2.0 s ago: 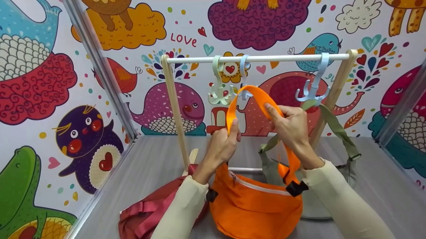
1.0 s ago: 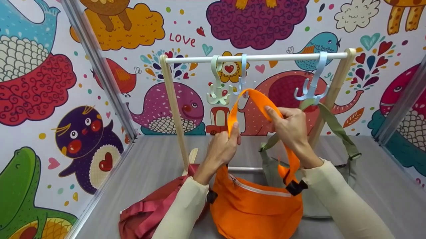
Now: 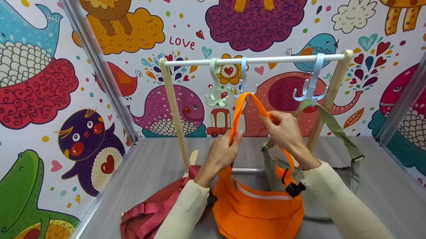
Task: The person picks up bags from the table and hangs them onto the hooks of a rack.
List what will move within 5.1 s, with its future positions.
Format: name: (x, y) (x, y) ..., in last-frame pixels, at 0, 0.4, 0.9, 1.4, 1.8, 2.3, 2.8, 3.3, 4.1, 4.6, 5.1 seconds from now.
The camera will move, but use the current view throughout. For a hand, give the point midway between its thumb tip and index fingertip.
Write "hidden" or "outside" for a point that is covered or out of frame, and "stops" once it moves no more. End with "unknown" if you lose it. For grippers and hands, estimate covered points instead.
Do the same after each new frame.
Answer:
orange shoulder bag: (258, 208) (258, 210) (256, 210) (256, 212) (255, 214) (254, 216) (248, 213) stops
left hand: (239, 140) (239, 138) (236, 137) (229, 139) (225, 145) (219, 148) (210, 154) (200, 164) (185, 185) (185, 196) (181, 197)
right hand: (260, 121) (260, 121) (258, 123) (259, 125) (261, 125) (257, 126) (246, 134) (235, 147) (227, 161) (226, 165) (226, 168)

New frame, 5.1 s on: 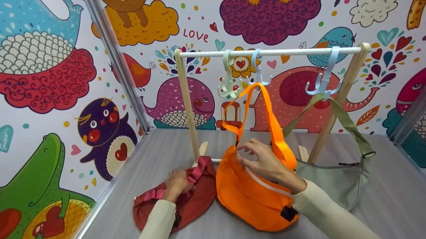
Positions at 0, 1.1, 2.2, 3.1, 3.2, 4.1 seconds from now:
dark red shoulder bag: (176, 198) (178, 197) (202, 202) (216, 206) stops
left hand: (190, 185) (176, 186) (202, 187) (225, 187) stops
right hand: (236, 158) (235, 164) (221, 175) (220, 184) (221, 184) (228, 179)

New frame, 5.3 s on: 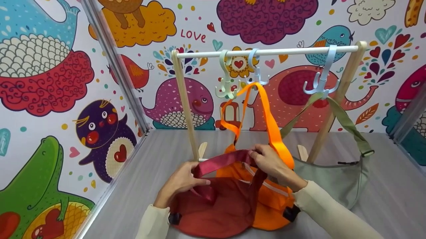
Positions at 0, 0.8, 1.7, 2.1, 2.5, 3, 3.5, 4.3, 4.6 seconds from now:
dark red shoulder bag: (214, 207) (213, 208) (209, 208) (209, 209) (210, 210) (213, 210) (223, 210) (233, 206) (233, 205)
left hand: (208, 180) (190, 170) (185, 168) (195, 168) (202, 164) (208, 155) (212, 144) (222, 133) (223, 134)
right hand: (249, 158) (242, 175) (253, 139) (252, 136) (253, 137) (256, 134) (260, 129) (264, 123) (261, 122)

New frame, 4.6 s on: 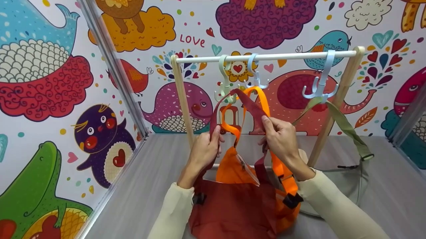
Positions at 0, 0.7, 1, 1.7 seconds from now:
left hand: (223, 138) (223, 144) (223, 147) (220, 148)
right hand: (261, 127) (255, 132) (253, 133) (249, 137)

